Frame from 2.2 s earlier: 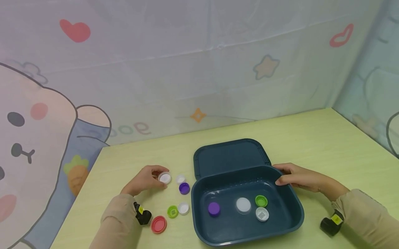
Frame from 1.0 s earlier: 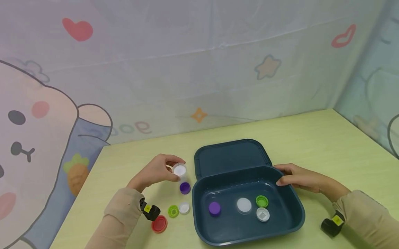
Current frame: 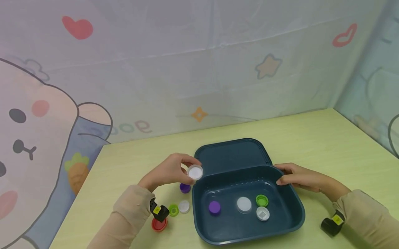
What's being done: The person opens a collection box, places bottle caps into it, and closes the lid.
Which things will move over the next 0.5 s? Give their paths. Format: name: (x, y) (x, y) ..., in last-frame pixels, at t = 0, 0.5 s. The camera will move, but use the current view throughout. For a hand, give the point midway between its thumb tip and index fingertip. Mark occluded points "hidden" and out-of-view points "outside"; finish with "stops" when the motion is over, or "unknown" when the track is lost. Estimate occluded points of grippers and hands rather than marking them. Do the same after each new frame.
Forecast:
wide translucent white bottle cap: (195, 172) (203, 170)

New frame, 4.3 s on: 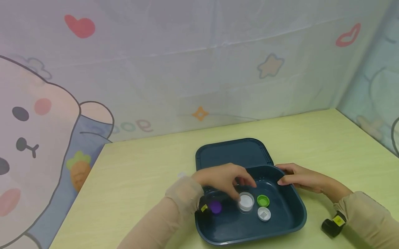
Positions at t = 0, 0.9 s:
left hand: (243, 189) (224, 175)

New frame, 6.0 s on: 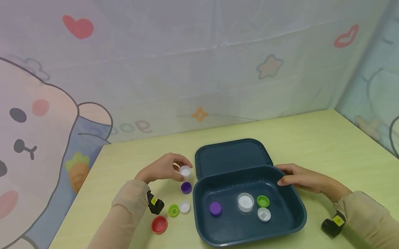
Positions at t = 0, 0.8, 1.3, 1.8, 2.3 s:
small white bottle cap: (185, 171) (193, 170) (200, 172) (208, 180) (212, 188)
left hand: (188, 170) (195, 170) (202, 173) (209, 180) (212, 188)

